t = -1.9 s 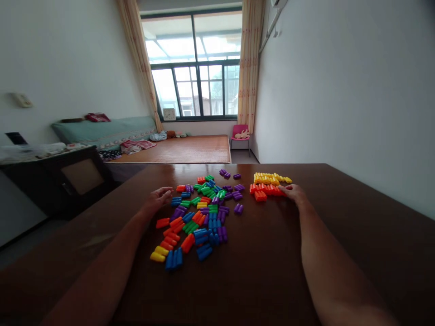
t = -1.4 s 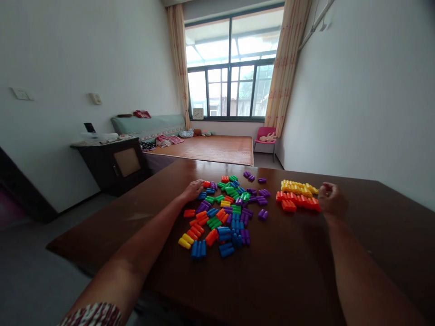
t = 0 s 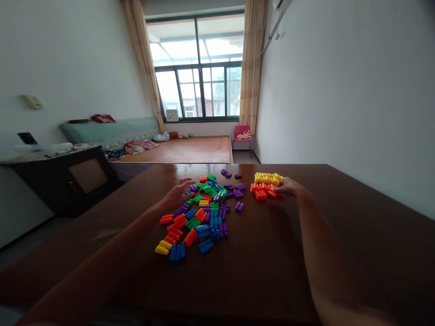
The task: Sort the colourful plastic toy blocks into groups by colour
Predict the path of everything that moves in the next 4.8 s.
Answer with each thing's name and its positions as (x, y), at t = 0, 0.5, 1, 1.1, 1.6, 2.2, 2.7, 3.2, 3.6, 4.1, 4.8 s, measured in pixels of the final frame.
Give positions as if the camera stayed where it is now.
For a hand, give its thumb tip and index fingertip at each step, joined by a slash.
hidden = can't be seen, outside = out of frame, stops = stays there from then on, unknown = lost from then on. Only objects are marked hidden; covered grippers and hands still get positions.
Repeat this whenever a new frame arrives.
orange toy block: (190, 237) (190, 237) (203, 219) (203, 218) (204, 203) (237, 185) (272, 196) hidden hidden hidden hidden
yellow toy block: (162, 247) (165, 248) (181, 222) stops
blue toy block: (177, 252) (179, 253) hidden hidden hidden hidden hidden (186, 211) stops
orange toy block: (172, 237) (174, 237) hidden hidden hidden (177, 214) stops
orange toy block: (167, 218) (168, 219) (173, 211) (173, 209) (177, 202) stops
purple toy block: (239, 195) (239, 195) (239, 195) (239, 195) (239, 195) (239, 195) (239, 195) (239, 195) (238, 196) (284, 178) (302, 191)
left hand: (196, 194)/(199, 184) (166, 265)/(176, 221) (196, 218)/(201, 199) (196, 219)/(206, 206) (205, 206)/(207, 203) (208, 207)/(213, 201) (200, 202)/(206, 200) (178, 191)/(181, 188) (176, 193)/(178, 191) stops
right hand: (271, 192)/(277, 191) (268, 187)/(276, 191) (245, 186)/(247, 188) (241, 187)/(244, 189) (223, 199)/(224, 200) (237, 192)/(237, 184) (276, 200)/(271, 192) (243, 192)/(238, 191) (238, 201)/(238, 194) (279, 182)/(283, 176) (304, 194)/(301, 189)

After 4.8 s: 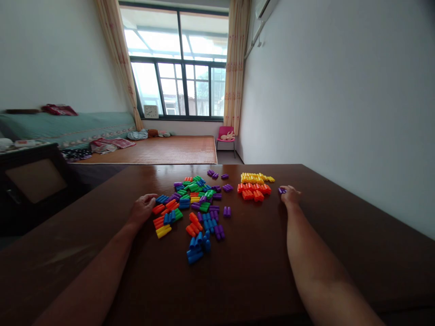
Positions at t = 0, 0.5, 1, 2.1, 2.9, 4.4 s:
purple toy block: (217, 197) (217, 197) (217, 197) (222, 200) (294, 189) (290, 189)
purple toy block: (217, 188) (217, 188) (217, 188) (217, 188) (217, 188) (293, 184)
left hand: (156, 200)/(158, 197) (157, 200)/(158, 198) (158, 201)/(161, 199) (164, 201)/(166, 201) stops
right hand: (284, 193)/(281, 188) (282, 190)/(285, 187) (285, 189)/(291, 187) (226, 200)/(224, 197) (299, 190)/(297, 189) (291, 186)/(292, 181)

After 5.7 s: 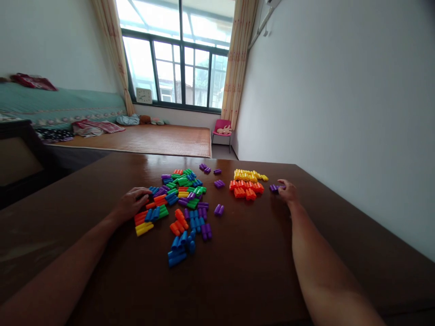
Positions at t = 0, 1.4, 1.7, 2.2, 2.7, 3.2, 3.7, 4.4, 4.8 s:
purple toy block: (217, 172) (207, 165) (262, 184) (273, 189) stops
right hand: (281, 187)/(279, 181) (207, 170)/(207, 162) (260, 190)/(255, 181) (269, 201)/(272, 200) (279, 186)/(272, 180) (276, 189)/(271, 184) (248, 181)/(243, 176) (198, 184)/(195, 184) unknown

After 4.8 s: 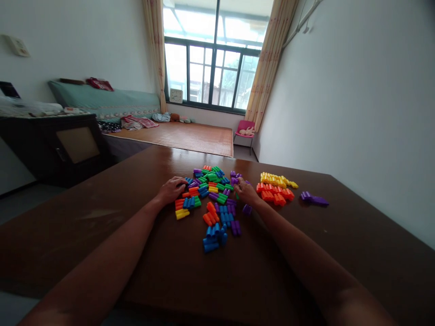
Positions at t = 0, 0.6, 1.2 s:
purple toy block: (232, 182) (235, 192) (323, 196)

